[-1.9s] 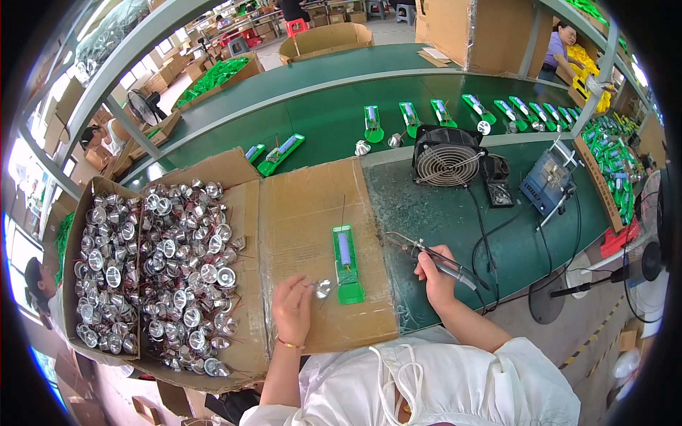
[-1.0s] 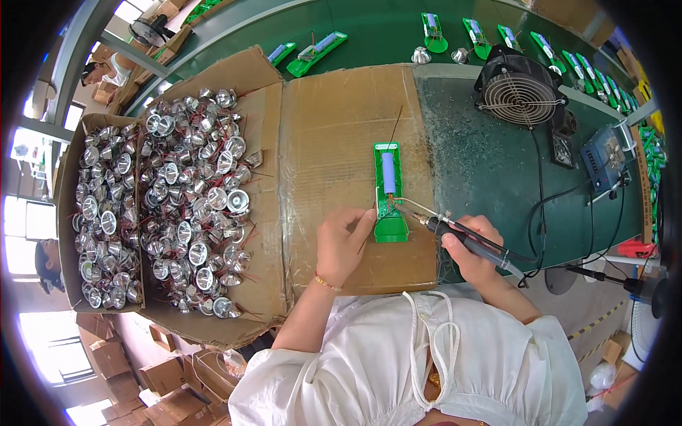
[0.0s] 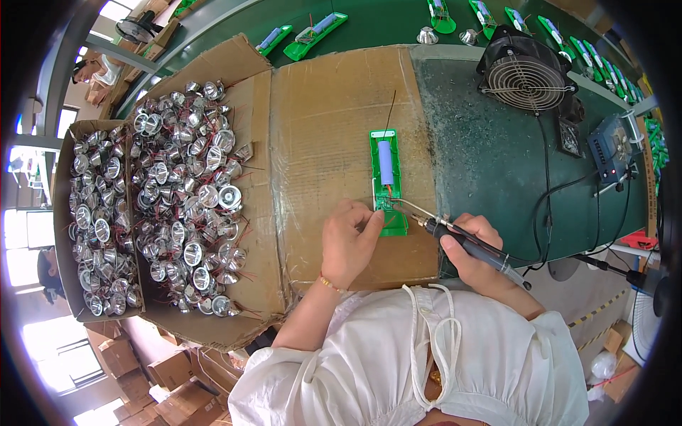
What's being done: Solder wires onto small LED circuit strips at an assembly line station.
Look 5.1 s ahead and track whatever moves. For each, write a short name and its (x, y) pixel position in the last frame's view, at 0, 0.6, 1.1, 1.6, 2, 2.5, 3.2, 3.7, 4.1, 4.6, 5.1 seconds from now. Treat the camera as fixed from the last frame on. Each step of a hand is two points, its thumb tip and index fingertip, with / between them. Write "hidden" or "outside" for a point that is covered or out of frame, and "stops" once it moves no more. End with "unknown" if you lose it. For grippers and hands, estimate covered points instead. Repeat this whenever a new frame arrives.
soldering iron with solder feeder: (467, 242) (475, 241) (483, 244) (479, 246) (468, 244) (483, 238) (493, 216) (490, 220) (490, 212) (493, 206) (492, 205)
green housing with battery and circuit board: (388, 182) (388, 182) (388, 182) (388, 182) (388, 182) (388, 182) (412, 78) (430, 21) stops
green housing with battery and circuit board: (315, 35) (315, 35) (315, 35) (315, 35) (315, 35) (315, 35) (315, 35) (360, 10) (365, 102) (362, 166) (362, 166)
silver LED reflector with wires: (360, 225) (360, 223) (359, 238) (366, 234) (371, 231) (373, 223) (406, 128) (409, 49) stops
left hand: (379, 212)/(375, 219) (381, 211)/(375, 220) (382, 223)/(373, 218) (387, 222)/(381, 219) (386, 215)/(380, 219) (389, 209)/(382, 214) (391, 105)/(383, 113) (352, 41)/(351, 17) (364, 144)/(349, 107) (293, 192)/(274, 173) (292, 194)/(277, 178)
right hand: (443, 239)/(455, 233) (453, 236)/(464, 231) (468, 237)/(479, 234) (460, 241)/(469, 235) (447, 239)/(456, 235) (465, 235)/(476, 231) (468, 201)/(477, 203) (465, 206)/(475, 204) (465, 199)/(473, 199) (471, 192)/(478, 194) (472, 193)/(478, 195)

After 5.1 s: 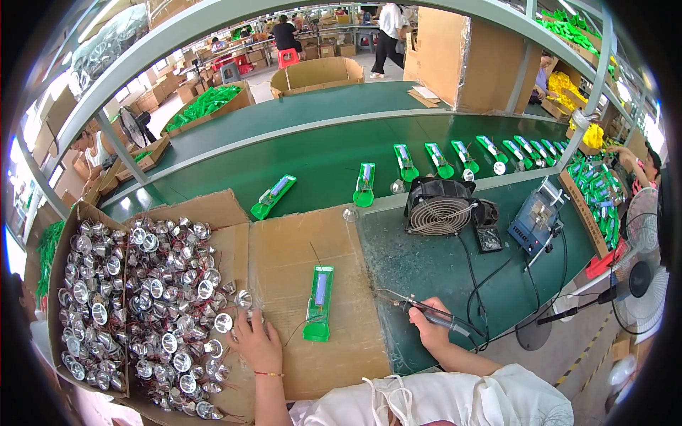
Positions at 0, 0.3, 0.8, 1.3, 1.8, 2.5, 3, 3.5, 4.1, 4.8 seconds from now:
soldering iron with solder feeder: (430, 313) (431, 313) (432, 313) (432, 313) (434, 315) (398, 332) stops
silver LED reflector with wires: (254, 315) (283, 319) (286, 326) (289, 334) (317, 352) (311, 348) hidden hidden (307, 338) (308, 337)
left hand: (266, 325)/(254, 311) (285, 323)/(281, 313) (293, 326)/(281, 324) (287, 317)/(284, 314) (315, 328)/(309, 331) (312, 323)/(311, 329) (322, 329)/(317, 332) (321, 325)/(316, 325) (320, 330)/(316, 332) (321, 329)/(317, 331)

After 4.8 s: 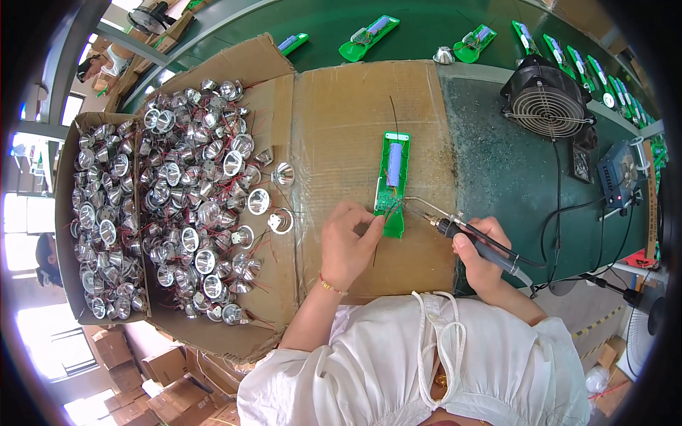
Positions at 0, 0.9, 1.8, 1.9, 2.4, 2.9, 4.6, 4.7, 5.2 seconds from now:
soldering iron with solder feeder: (477, 243) (466, 242) (501, 239) (506, 232) (500, 229) (496, 222) (502, 219) stops
green housing with battery and circuit board: (392, 184) (392, 184) (392, 184) (392, 184) (461, 29) (509, 36) stops
green housing with battery and circuit board: (369, 37) (369, 37) (369, 37) (369, 37) (369, 37) (417, 30) (384, 188) stops
silver LED reflector with wires: (361, 228) (360, 224) (354, 247) (355, 251) (439, 60) (487, 51) stops
silver LED reflector with wires: (280, 222) (280, 222) (280, 222) (280, 222) hidden hidden (284, 210) (284, 215) (307, 216)
left hand: (379, 218)/(374, 220) (378, 212)/(373, 215) (358, 204)/(355, 207) (362, 211)/(355, 213) (419, 44)/(412, 47) (387, 63)/(378, 44) (311, 205)/(291, 198) (299, 205)/(276, 201) (313, 214)/(299, 208)
right hand: (458, 234)/(467, 232) (441, 233)/(452, 233) (479, 224)/(487, 225) (483, 218)/(490, 219) (476, 211)/(482, 212) (476, 208)/(481, 210) stops

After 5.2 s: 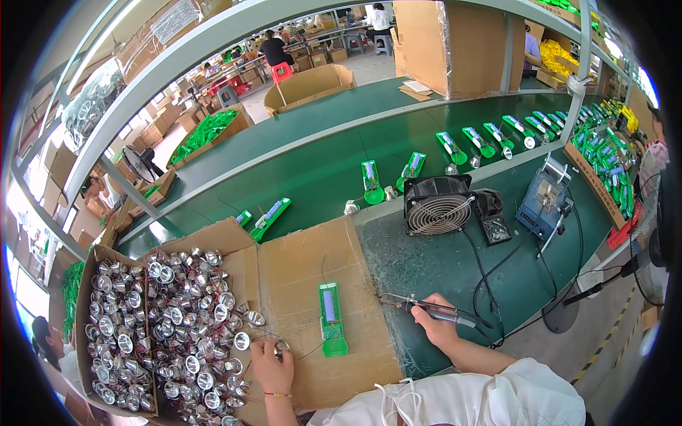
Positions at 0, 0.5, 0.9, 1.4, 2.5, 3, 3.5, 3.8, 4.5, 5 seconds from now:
soldering iron with solder feeder: (437, 311) (437, 311) (438, 311) (437, 311) (438, 311) (438, 311) (442, 311) (416, 346) (405, 350) (413, 345)
silver LED reflector with wires: (280, 347) (303, 359) (313, 354) hidden hidden hidden hidden (324, 361) (339, 374) (339, 376)
left hand: (286, 346)/(274, 342) (290, 348)/(282, 354) (303, 341)/(302, 341) (335, 340)/(332, 340) (342, 338)/(337, 342) (344, 348)/(338, 352) (343, 359)/(339, 361) (333, 350)/(331, 350) stops

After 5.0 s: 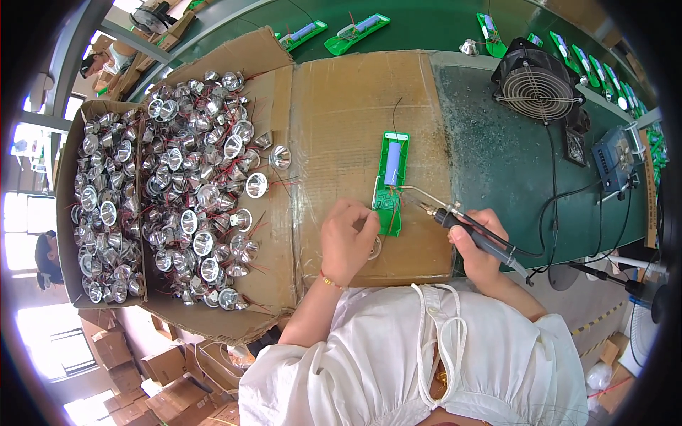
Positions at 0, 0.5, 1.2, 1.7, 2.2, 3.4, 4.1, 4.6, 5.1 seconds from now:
soldering iron with solder feeder: (474, 234) (491, 236) (470, 245) (467, 244) (475, 242) (501, 214) (498, 208) (501, 207) (505, 208)
green housing with battery and circuit board: (357, 34) (357, 34) (357, 34) (357, 34) (357, 34) (390, 34) (391, 163) stops
silver LED reflector with wires: (372, 248) (367, 246) (368, 257) (372, 259) (373, 250) (458, 43) stops
silver LED reflector with wires: (279, 157) (279, 157) (279, 157) (279, 157) (279, 157) (279, 157) (279, 157) (299, 159) (296, 158)
left hand: (373, 213)/(371, 216) (333, 216)/(325, 221) (375, 215)/(370, 218) (379, 213)/(374, 213) (379, 208)/(373, 210) (376, 63)/(371, 39) (314, 169)/(287, 162) (321, 165)/(305, 154) (323, 167)/(322, 162)
right hand: (452, 228)/(461, 223) (472, 228)/(479, 223) (447, 240)/(456, 234) (442, 236)/(453, 233) (453, 234)/(461, 230) (480, 197)/(486, 199) (479, 191)/(480, 190) (481, 192)/(484, 194) (485, 193)/(491, 196)

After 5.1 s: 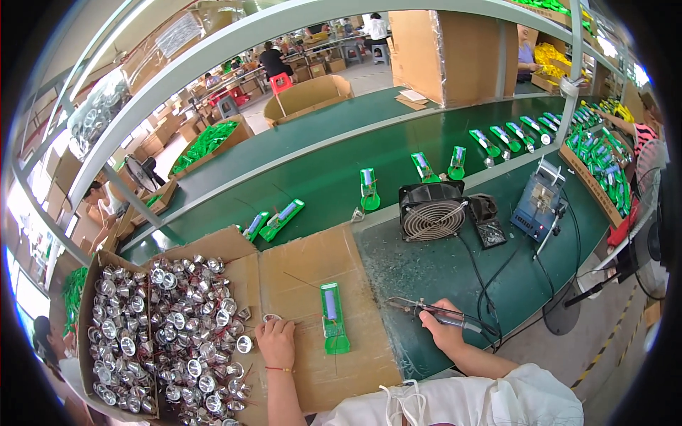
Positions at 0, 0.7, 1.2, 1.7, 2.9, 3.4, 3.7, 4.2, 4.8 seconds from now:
soldering iron with solder feeder: (442, 315) (441, 320) (424, 332) (409, 339) (415, 336) (413, 340) (408, 340) (404, 342) (423, 332)
silver LED reflector with wires: (272, 322) (314, 353) (328, 348) (332, 352) (329, 358) (339, 366) (344, 371) (346, 373) (338, 371)
left hand: (292, 326)/(291, 323) (325, 340)/(322, 341) (335, 338)/(331, 340) (337, 340)/(333, 342) (334, 342)/(327, 339) (335, 343)/(330, 343) (337, 341)/(332, 342) (339, 340)/(335, 342) (333, 342)/(328, 345)
right hand: (421, 312)/(427, 312) (419, 318)/(426, 314) (398, 335)/(406, 329) (386, 340)/(395, 334) (396, 335)/(403, 330) (393, 340)/(401, 334) (386, 340)/(395, 335) (385, 342)/(394, 337) (400, 330)/(407, 328)

